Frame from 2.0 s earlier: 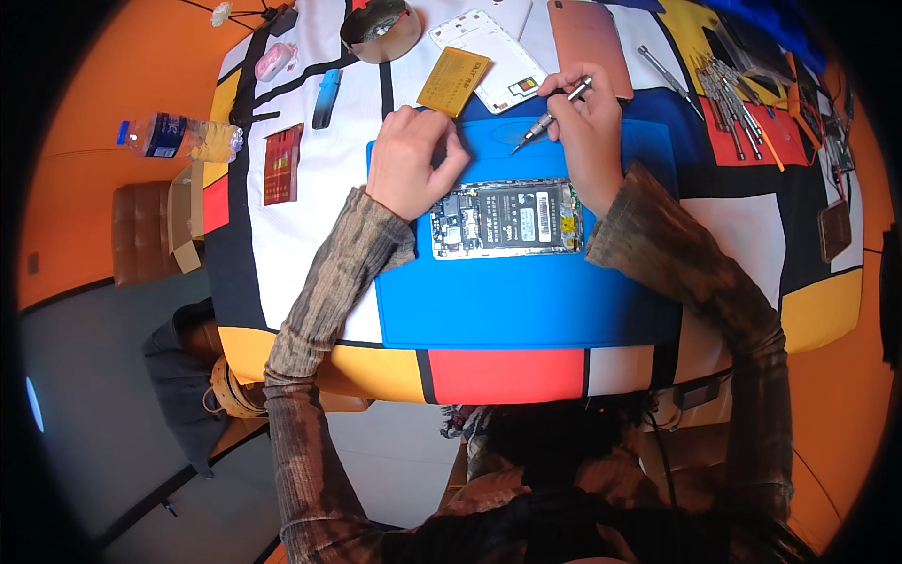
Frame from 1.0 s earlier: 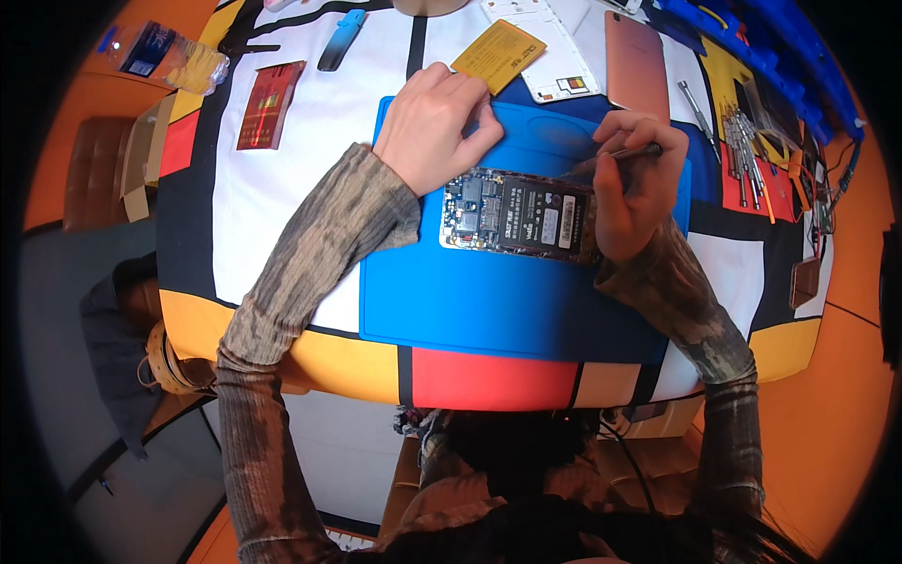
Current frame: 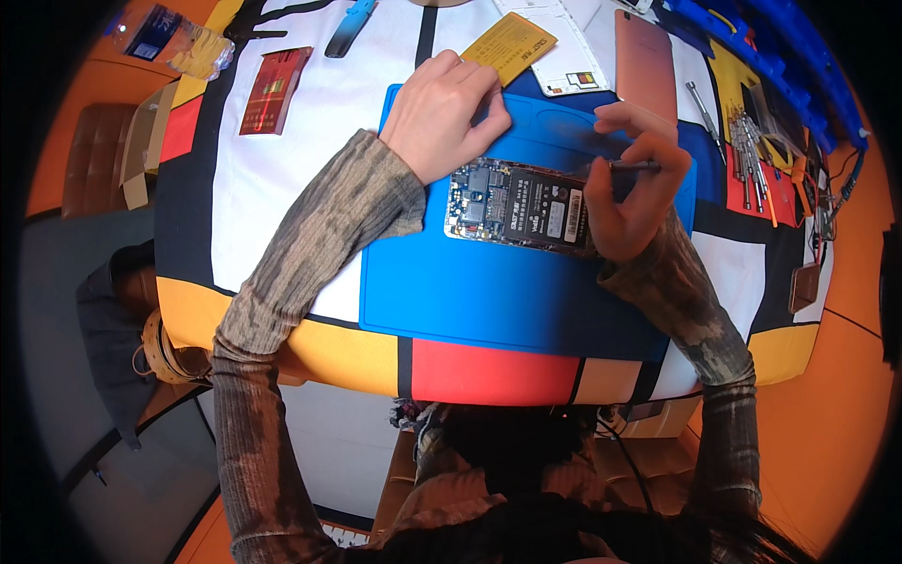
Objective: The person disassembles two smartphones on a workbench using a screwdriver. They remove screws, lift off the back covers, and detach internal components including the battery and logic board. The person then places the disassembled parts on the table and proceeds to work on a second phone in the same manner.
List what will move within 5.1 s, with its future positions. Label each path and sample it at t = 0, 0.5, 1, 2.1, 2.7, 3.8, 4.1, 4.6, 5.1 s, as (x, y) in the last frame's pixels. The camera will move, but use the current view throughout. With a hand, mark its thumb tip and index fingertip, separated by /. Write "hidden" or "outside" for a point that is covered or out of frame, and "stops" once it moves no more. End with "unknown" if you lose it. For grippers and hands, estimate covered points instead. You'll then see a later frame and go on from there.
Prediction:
silver precision screwdriver: (617, 168) (620, 158) (618, 159) (621, 154) (622, 142) (601, 136) stops
left hand: (499, 105)/(488, 93) (498, 105)/(489, 93) (498, 104)/(486, 94) (492, 105)/(492, 98) (531, 173)/(536, 162) (528, 170)/(527, 154) (536, 176)/(534, 157) (490, 119)/(486, 105) outside
right hand: (592, 154)/(624, 144) (596, 155)/(627, 134) (604, 152)/(633, 133) (605, 155)/(630, 131) (620, 122)/(631, 102) (610, 104)/(622, 91) stops

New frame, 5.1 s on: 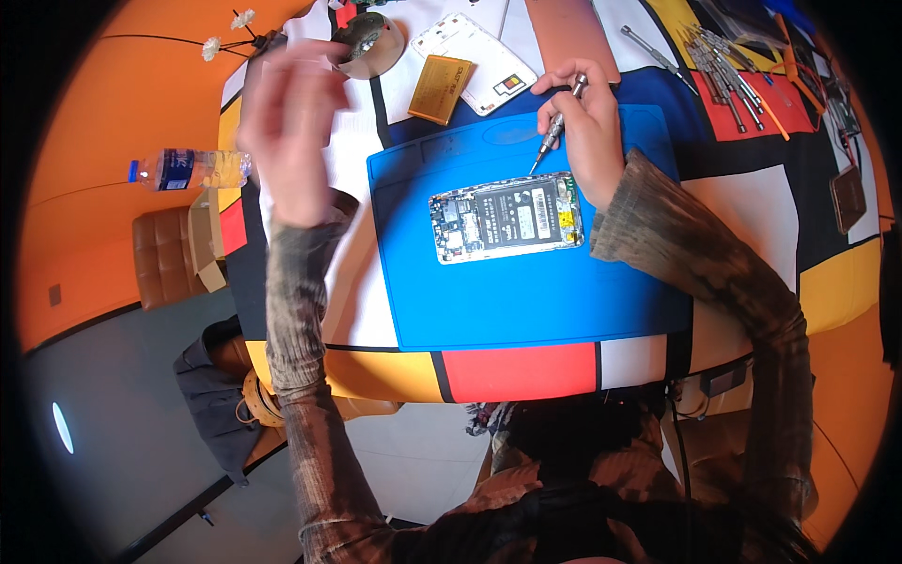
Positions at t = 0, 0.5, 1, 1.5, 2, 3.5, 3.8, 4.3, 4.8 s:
silver precision screwdriver: (558, 124) (561, 124) (560, 126) (558, 126) (544, 135) (614, 141) (614, 139) (619, 133) (617, 129)
opened phone with black battery label: (506, 219) (506, 219) (506, 219) (506, 219) (506, 219) (506, 219) (511, 220) (500, 219) (427, 125)
left hand: (314, 92)/(331, 80) (367, 466)/(382, 427) (415, 452)/(432, 413) (391, 465)/(411, 429) (403, 453)/(426, 422) (457, 306)/(464, 202) (479, 273)/(454, 191) (468, 251)/(453, 214) (367, 110)/(377, 100)
right hand: (553, 93)/(553, 76) (561, 94)/(561, 75) (560, 98)/(563, 74) (557, 102)/(556, 80) (546, 112)/(546, 88) (613, 129)/(620, 104) (614, 127)/(622, 102) (624, 111)/(634, 91) (620, 109)/(628, 90)

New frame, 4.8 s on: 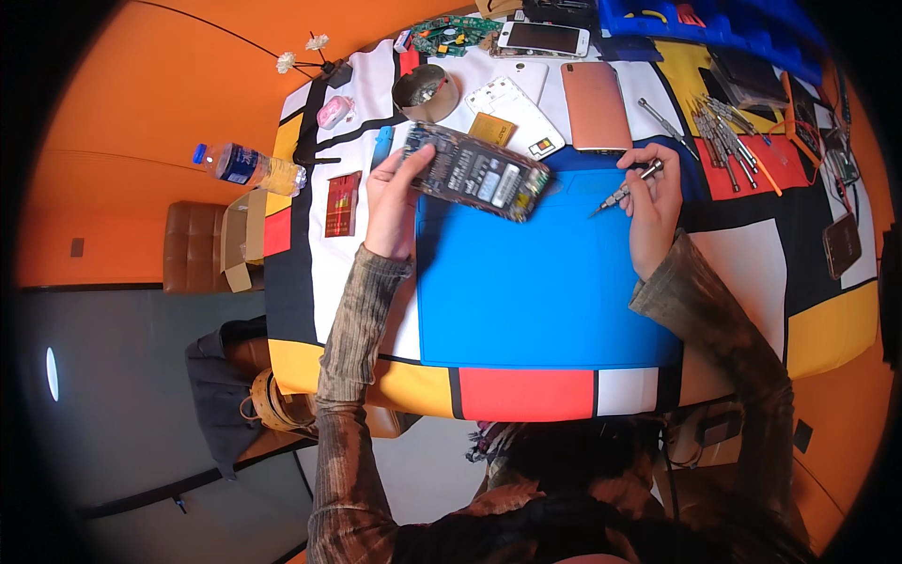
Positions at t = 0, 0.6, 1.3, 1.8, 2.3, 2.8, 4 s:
silver precision screwdriver: (626, 189) (625, 193) (627, 195) (627, 195) (623, 196) (614, 194) (608, 196)
opened phone with black battery label: (472, 172) (537, 267) (546, 265) (544, 265) (516, 234) (512, 123) hidden
left hand: (425, 152)/(433, 144) (525, 244)/(529, 222) (544, 275)/(542, 216) (542, 272)/(541, 214) (491, 198)/(495, 173) (492, 95)/(475, 93) (541, 110)/(505, 81)
right hand: (629, 172)/(637, 156) (630, 171)/(636, 157) (633, 171)/(641, 155) (632, 171)/(641, 154) (629, 172)/(638, 155) (613, 178)/(621, 162) (609, 179)/(617, 164)

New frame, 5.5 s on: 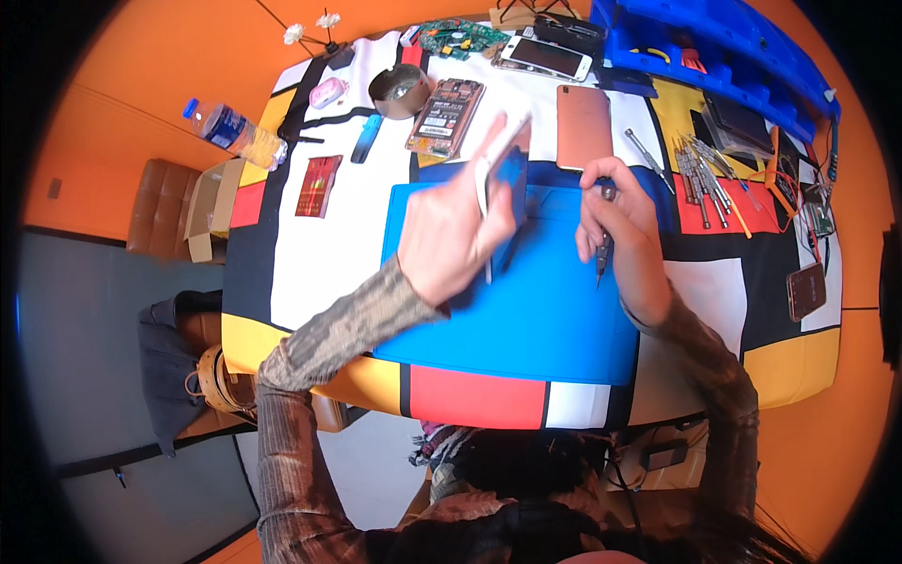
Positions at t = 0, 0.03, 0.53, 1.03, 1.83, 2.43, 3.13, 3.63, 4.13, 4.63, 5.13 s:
silver precision screwdriver: (605, 237) (600, 236) (577, 305) (594, 322) (566, 326) (574, 322) (579, 321) (563, 309) (579, 304) (574, 308) (573, 309)
phone with orange battery: (505, 183) (504, 195) (514, 268) (514, 279) (499, 285) (494, 301) (494, 303) (494, 288) stops
white phone back cover with black inner patch: (496, 176) (496, 188) (507, 269) (508, 280) (495, 288) (490, 308) (489, 310) (491, 288) stops
left hand: (506, 196)/(499, 118) (507, 214)/(503, 135) (515, 311)/(498, 218) (498, 309)/(510, 237) (516, 296)/(518, 272) (522, 297)/(504, 296) (525, 288)/(504, 301) (506, 302)/(523, 282) (489, 259)/(507, 278) (497, 256)/(506, 260) (507, 250)/(511, 267)
right hand: (589, 191)/(582, 188) (580, 202)/(574, 199) (524, 267)/(525, 261) (511, 282)/(520, 282) (476, 269)/(495, 317) (479, 262)/(503, 307) (486, 266)/(505, 307) (479, 280)/(506, 309) (499, 299)/(508, 293) (492, 296)/(509, 302) (491, 294)/(517, 311)

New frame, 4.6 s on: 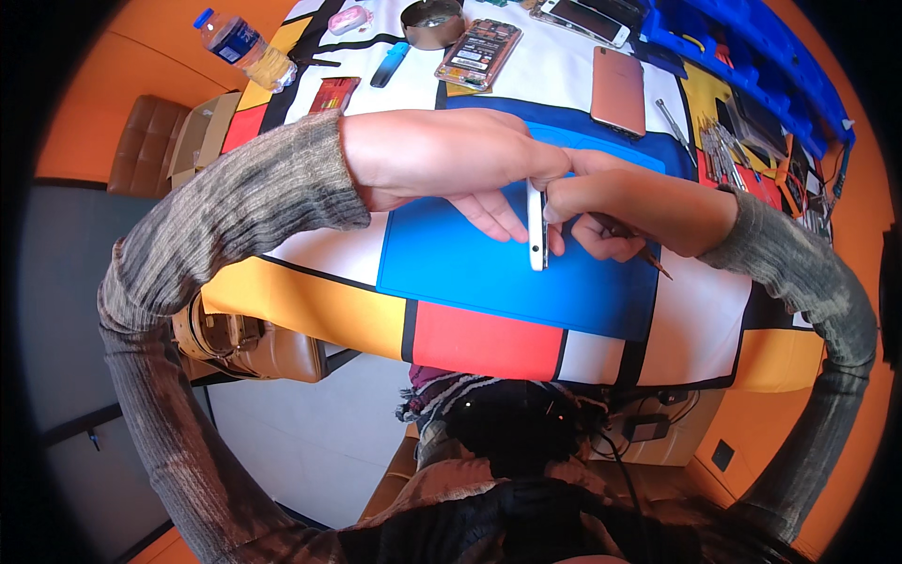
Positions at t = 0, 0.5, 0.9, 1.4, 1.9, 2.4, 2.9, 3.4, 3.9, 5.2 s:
silver precision screwdriver: (630, 243) (630, 243) (631, 242) (621, 244) (638, 251) (687, 250) (689, 227) (672, 212) (660, 234) (659, 242)
phone with orange battery: (541, 219) (545, 220) (545, 220) (535, 229) (542, 231) (595, 226) (606, 231) (590, 212) (582, 212) (581, 213)
white phone back cover with black inner patch: (536, 219) (540, 220) (540, 220) (530, 229) (517, 229) (481, 223) (432, 155) (533, 51) (514, 64) (549, 60)
left hand: (562, 175)/(553, 189) (574, 169)/(558, 197) (580, 163)/(565, 206) (553, 205)/(567, 214) (556, 183)/(547, 182) (453, 167)/(465, 148) (374, 131)/(385, 121) (537, 17)/(524, 6) (532, 21)/(542, 22) (534, 103)/(540, 97)
right hand: (551, 217)/(555, 232) (551, 213)/(564, 242) (547, 205)/(557, 236) (525, 202)/(537, 237) (547, 207)/(527, 206) (654, 207)/(601, 192) (653, 228)/(644, 192) (645, 203)/(639, 187) (639, 210)/(630, 187) (642, 210)/(628, 188)

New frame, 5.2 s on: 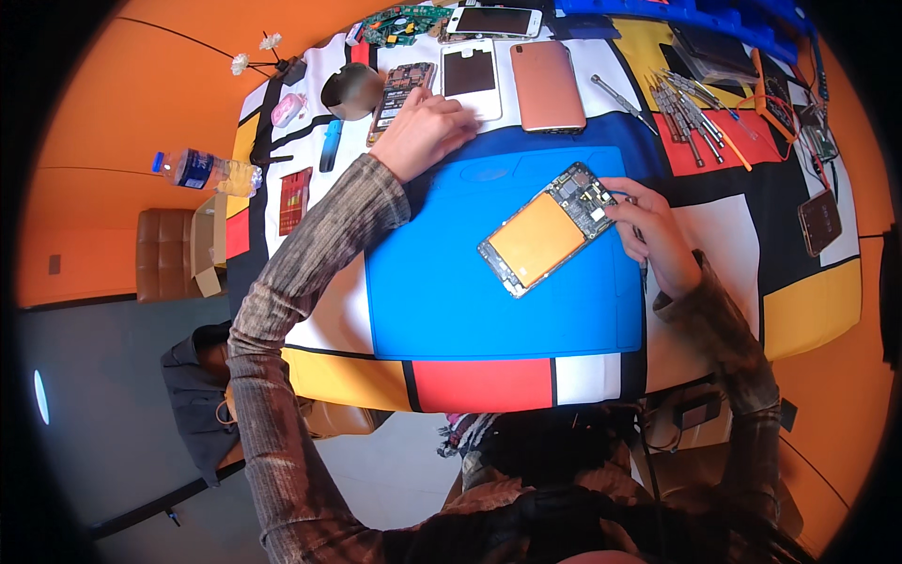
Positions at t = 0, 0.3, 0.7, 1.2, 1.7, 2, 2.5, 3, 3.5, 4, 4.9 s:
silver precision screwdriver: (638, 233) (640, 233) (638, 238) (641, 240) (641, 240) (640, 233) (641, 230) (642, 254) (634, 231) (600, 232) (578, 189)
phone with orange battery: (548, 230) (549, 230) (554, 221) (546, 229) (547, 226) (549, 230) (550, 227) (548, 233) (552, 232) (531, 270) (510, 267)
left hand: (469, 134)/(474, 125) (474, 134)/(477, 125) (534, 309)/(539, 299) (535, 337)/(564, 322) (532, 314)/(545, 309) (472, 180)/(474, 170) (477, 174)/(474, 167) (480, 173)/(476, 166) (484, 187)/(481, 177) (483, 179)/(480, 173) (475, 173)/(473, 163)
right hand: (609, 206)/(592, 185) (610, 203)/(593, 184) (607, 205)/(594, 184) (607, 203)/(595, 183) (608, 205)/(594, 186) (609, 205)/(594, 184) (612, 201)/(597, 183) (606, 186)/(588, 172) (608, 204)/(600, 168) (579, 225)/(565, 192) (583, 162)/(578, 145)

